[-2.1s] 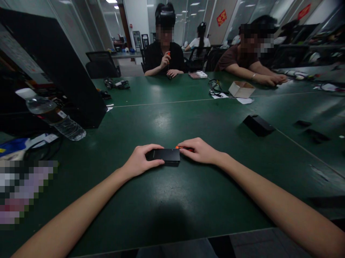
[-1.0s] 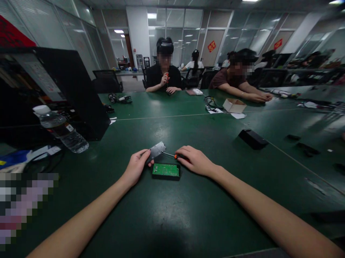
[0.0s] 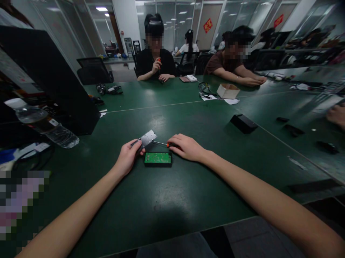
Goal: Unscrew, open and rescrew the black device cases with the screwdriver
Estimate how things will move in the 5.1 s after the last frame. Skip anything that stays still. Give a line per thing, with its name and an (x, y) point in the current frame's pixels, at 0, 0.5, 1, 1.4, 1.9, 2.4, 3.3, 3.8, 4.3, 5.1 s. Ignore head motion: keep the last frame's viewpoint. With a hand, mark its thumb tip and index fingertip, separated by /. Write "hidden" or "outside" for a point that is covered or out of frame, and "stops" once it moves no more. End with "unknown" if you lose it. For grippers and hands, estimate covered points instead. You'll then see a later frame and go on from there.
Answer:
flat black case lid: (147, 138) (146, 137) (146, 141) (153, 146) (163, 152) (207, 138) (278, 141) stops
black case base with green circuit board: (158, 159) (152, 160) (255, 138) (279, 141) (277, 147) stops
black device case: (244, 124) (244, 124) (244, 124) (244, 124) (244, 124) (244, 124) (244, 124) (244, 124) (244, 124) (166, 156)
left hand: (145, 141)/(144, 144) (143, 140)/(141, 142) (141, 144)/(141, 143) (150, 147)/(148, 149) (157, 156)/(159, 156) (158, 160)/(163, 150) (158, 158)/(163, 157) (157, 158)/(162, 159) (157, 158)/(162, 160) (154, 157)/(154, 143)
right hand: (171, 148)/(167, 144) (155, 168)/(147, 155) (247, 143)/(253, 125) (271, 142)/(278, 133) (226, 137)/(217, 133) (210, 143)/(203, 134) (280, 144)/(277, 138) (278, 125)/(277, 130) (264, 132)/(267, 135) (180, 160)/(182, 157)

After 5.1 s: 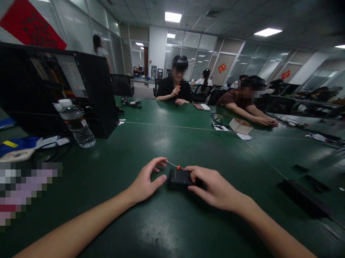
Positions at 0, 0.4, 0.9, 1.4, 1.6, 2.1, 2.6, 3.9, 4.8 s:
orange and black screwdriver: (179, 168) (179, 168) (183, 169) (187, 172) (183, 174) (202, 187) (218, 185) (216, 174) (221, 171)
black device case: (182, 179) (172, 184) (173, 183) (174, 185) (174, 188) (173, 188) (176, 190) stops
left hand: (166, 176)/(168, 161) (172, 188)/(175, 179) (172, 187)/(176, 177) (169, 187)/(179, 178) (169, 191)/(179, 180) (174, 197)/(181, 183) (177, 198)/(180, 182) stops
right hand: (192, 187)/(196, 185) (180, 195)/(176, 184) (186, 177)/(182, 169) (190, 167)/(188, 165) (190, 170)/(186, 169) (200, 195)/(195, 183) (219, 192)/(212, 179) (226, 204)/(215, 187) (226, 202)/(213, 183)

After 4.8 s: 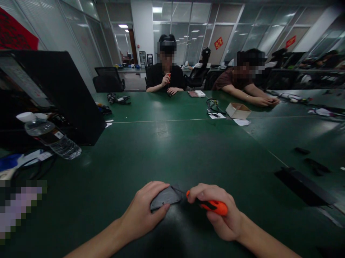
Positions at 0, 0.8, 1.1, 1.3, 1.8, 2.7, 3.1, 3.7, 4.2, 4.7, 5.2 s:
orange and black screwdriver: (198, 200) (186, 189) (183, 185) (186, 186) (188, 189) (191, 194) (186, 208) (186, 211) (187, 202) (185, 208) (186, 225)
black device case: (165, 198) (174, 203) (173, 203) (173, 203) (172, 203) (171, 206) (172, 204) (171, 204) (171, 204) (172, 204) (172, 202)
left hand: (167, 204)/(171, 187) (176, 214)/(179, 195) (174, 212)/(176, 191) (174, 212)/(174, 191) (173, 216)/(176, 193) (170, 218)/(177, 195) (170, 218)/(177, 195) (171, 217)/(178, 196) (170, 216)/(177, 194) stops
right hand: (211, 222)/(197, 200) (179, 179)/(171, 170) (181, 179)/(180, 152) (183, 182)/(183, 168) (183, 188)/(185, 173) (187, 186)/(195, 164) (179, 200)/(189, 192) (178, 201)/(184, 193) (178, 202)/(189, 187) (186, 194)/(184, 188) (185, 211)/(173, 211)

